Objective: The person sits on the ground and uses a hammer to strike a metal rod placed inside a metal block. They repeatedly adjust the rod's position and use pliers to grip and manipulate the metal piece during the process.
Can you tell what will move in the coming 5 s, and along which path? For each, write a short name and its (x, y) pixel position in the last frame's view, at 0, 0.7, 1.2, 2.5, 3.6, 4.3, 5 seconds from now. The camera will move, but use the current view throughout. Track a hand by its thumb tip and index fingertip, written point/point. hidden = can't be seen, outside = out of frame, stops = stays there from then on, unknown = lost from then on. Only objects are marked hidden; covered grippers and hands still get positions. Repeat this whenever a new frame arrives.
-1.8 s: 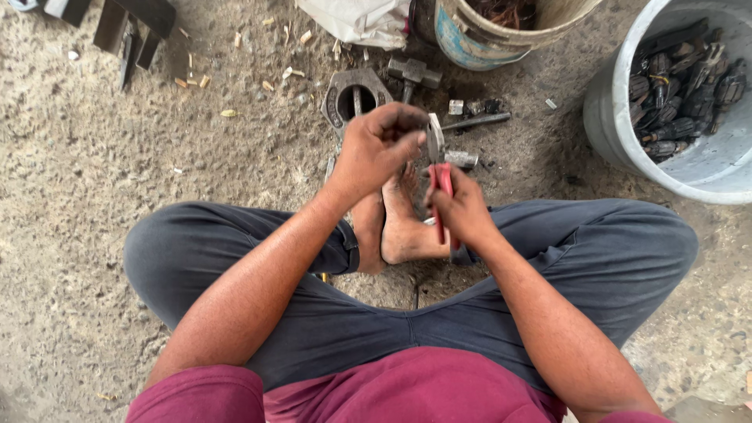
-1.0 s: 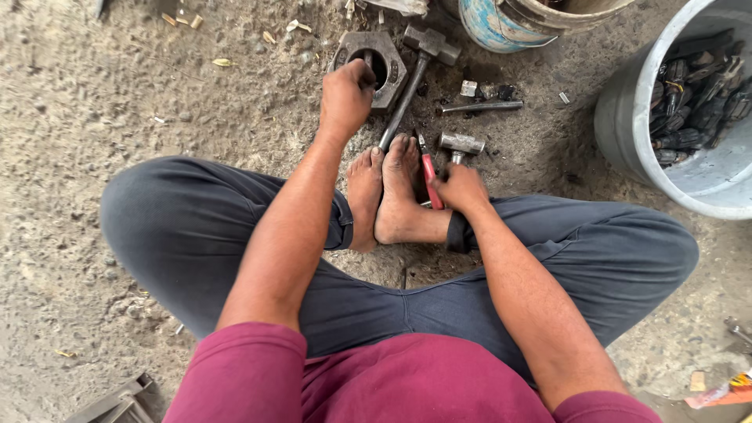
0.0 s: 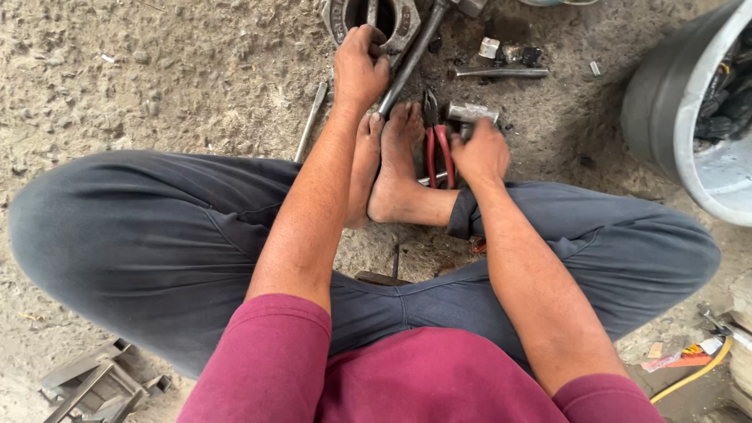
steel chisel rod: (501, 73) (534, 63) (417, 9) (391, 22) (407, 39) (406, 37) (403, 30)
left hand: (376, 55)/(378, 42) (374, 57)/(371, 48) (440, 43)/(436, 52) (418, 31)/(404, 23) (417, 47)/(410, 37) (422, 52)/(412, 39) (416, 50)/(410, 47)
right hand: (452, 139)/(474, 134) (491, 71)/(500, 69) (441, 62)/(453, 53) (474, 137)/(498, 125) (472, 139)/(492, 129) (420, 113)/(431, 61) (482, 122)/(514, 116)

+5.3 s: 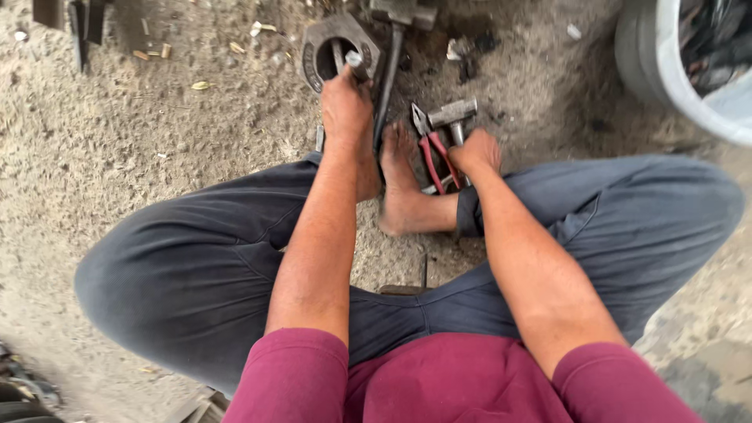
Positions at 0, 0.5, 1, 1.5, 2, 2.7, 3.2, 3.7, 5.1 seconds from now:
hammer with shiny steel handle: (456, 127) (455, 51) (419, 85) (409, 131) (465, 132) (449, 127) (375, 122) (540, 227) (470, 139)
steel chisel rod: (356, 66) (378, 65) (378, 69) (361, 68) (330, 59) (351, 61) (367, 59) (379, 58) (335, 50)
left hand: (366, 80)/(359, 70) (368, 79)/(370, 65) (366, 81)/(367, 70) (366, 82)/(360, 63) (357, 65)/(349, 64) (363, 71)/(363, 68) (365, 68)/(363, 54) (363, 73)/(364, 59) (364, 63)/(357, 63)
right hand: (454, 151)/(469, 146) (451, 77)/(498, 38) (437, 110)/(451, 97) (413, 138)/(423, 151) (453, 137)/(462, 150) (440, 135)/(449, 141) (394, 132)/(409, 118) (422, 137)/(437, 125) (459, 153)/(464, 150)

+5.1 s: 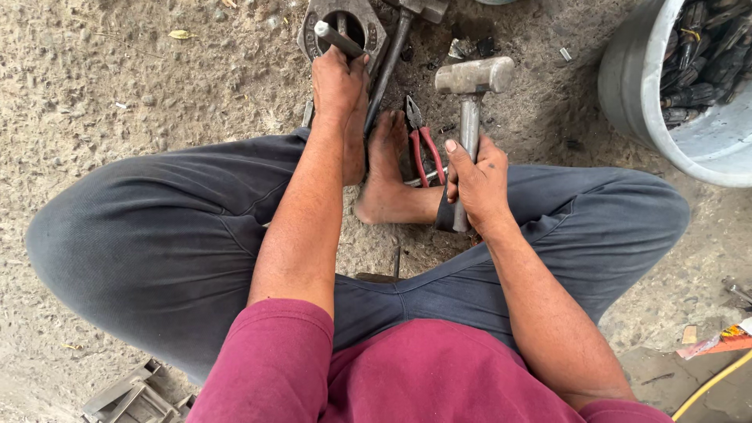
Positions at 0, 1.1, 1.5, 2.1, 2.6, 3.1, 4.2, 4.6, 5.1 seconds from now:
hammer with shiny steel handle: (470, 120) (449, 96) (422, 110) (450, 117) (451, 111) (452, 120) (502, 140) stops
steel chisel rod: (338, 39) (360, 50) (357, 45) (322, 48) (320, 34) (444, 92) stops
small dark metal piece: hidden hidden hidden hidden hidden hidden (458, 107) (454, 124) (438, 113)
left hand: (363, 57)/(356, 57) (359, 58)/(354, 45) (354, 57)/(354, 38) (351, 55)/(350, 56) (358, 51)/(350, 48) (382, 62)/(387, 58) (448, 104)/(451, 94) (444, 128)/(446, 118) (424, 111)/(424, 103)
right hand: (451, 142)/(454, 143) (459, 115)/(469, 102) (424, 140)/(437, 150) (437, 141)/(447, 151) (442, 146)/(452, 142) (435, 153)/(441, 141) (464, 114)/(476, 102) (454, 138)/(468, 116) (467, 119)/(477, 105)

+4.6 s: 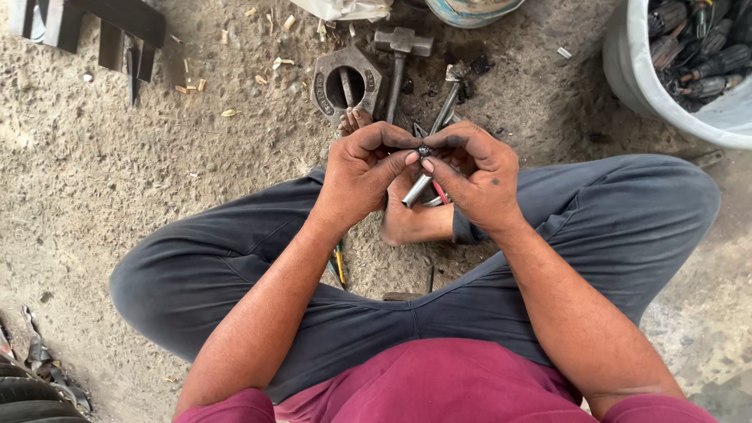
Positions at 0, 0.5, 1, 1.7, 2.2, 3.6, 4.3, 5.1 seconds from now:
red-handled pliers: (437, 184) (437, 184) (441, 200) (424, 173) (423, 156) (414, 165) (406, 166) (406, 162)
small dark metal piece: (423, 152) (409, 145) (408, 128) (395, 120) (368, 109) (382, 103) (375, 103) (368, 104)
left hand: (415, 157)/(415, 147) (396, 145)/(395, 137) (392, 125)/(407, 108) (378, 126)/(389, 106) (351, 114)/(362, 101) (369, 112)/(372, 102) (387, 111)/(356, 139) (360, 102)/(371, 111)
right hand: (426, 164)/(433, 143) (449, 141)/(458, 125) (432, 180)/(451, 176) (432, 197)/(436, 186) (434, 195)/(420, 180) (437, 188)/(420, 193) (407, 199)/(402, 191) (407, 195)/(403, 183)

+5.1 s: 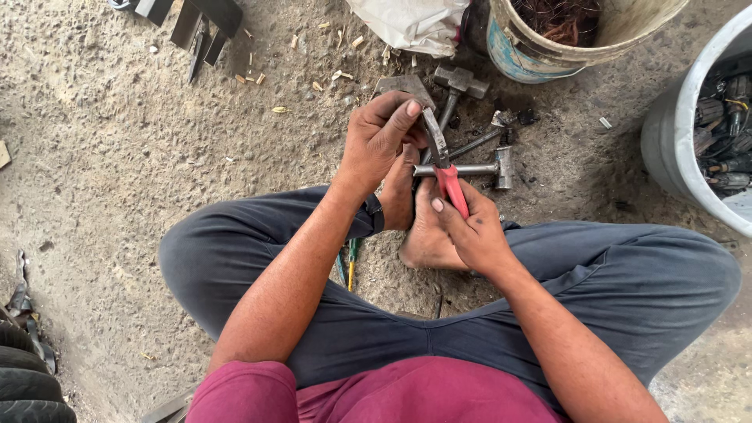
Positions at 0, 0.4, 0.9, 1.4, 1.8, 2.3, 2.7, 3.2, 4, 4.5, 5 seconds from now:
red-handled pliers: (444, 170) (439, 175) (439, 167) (440, 171) (438, 171) (459, 161) (451, 170) (452, 174) (463, 159) (388, 167) (395, 161)
hammer with shiny steel handle: (474, 169) (474, 169) (474, 169) (474, 169) (474, 169) (474, 169) (474, 169) (474, 169) (474, 169) (461, 171) (492, 178)
small dark metal piece: (422, 107) (421, 108) (414, 105) (411, 112) (419, 103) (402, 98) (423, 107) (427, 112) hidden hidden (407, 131)
left hand: (415, 103)/(422, 115) (412, 99)/(413, 118) (405, 103)/(386, 128) (403, 102)/(400, 125) (406, 98)/(407, 124) (396, 100)/(404, 86) (412, 106)/(424, 93) (418, 111)/(432, 104) (483, 189)/(444, 150) (387, 177)/(349, 150) (395, 174)/(363, 151)
right hand: (438, 202)/(436, 190) (447, 211)/(431, 213) (433, 196)/(440, 189) (433, 206)/(428, 190) (436, 209)/(423, 197) (445, 203)/(438, 181) (447, 207)/(439, 185) (450, 209)/(443, 202) (441, 187)/(442, 177) (463, 170)/(469, 178) (498, 163)/(496, 165)

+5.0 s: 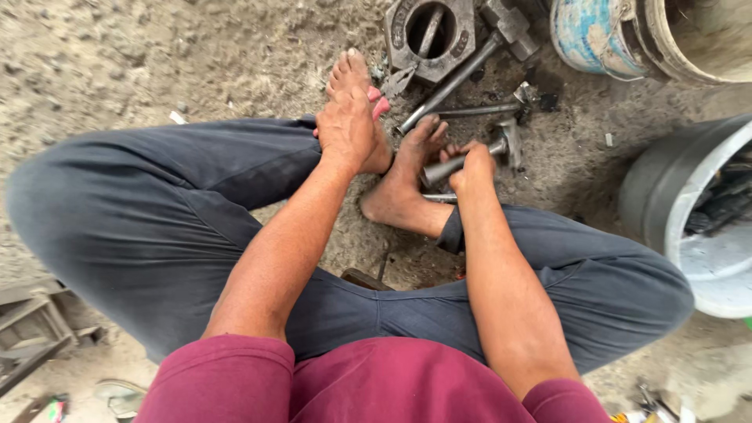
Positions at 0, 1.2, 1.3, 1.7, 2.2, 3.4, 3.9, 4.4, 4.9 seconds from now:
hammer with shiny steel handle: (470, 159) (428, 73) (431, 77) (459, 66) (476, 44) (497, 51) (433, 85) (445, 54) (495, 14)
left hand: (376, 111)/(351, 65) (388, 109)/(374, 99) (387, 111)/(374, 101) (391, 108)/(371, 95) (386, 109)/(373, 110) (390, 112)/(377, 116) (371, 99)/(357, 99) (355, 94)/(354, 93) (356, 98)/(352, 95)
right hand: (470, 140)/(467, 141) (429, 85)/(439, 97) (431, 83)/(441, 98) (445, 87)/(448, 77) (463, 69)/(461, 81) (464, 53)/(454, 63) (431, 101)/(442, 111) (433, 68)/(447, 59) (478, 41)/(482, 24)

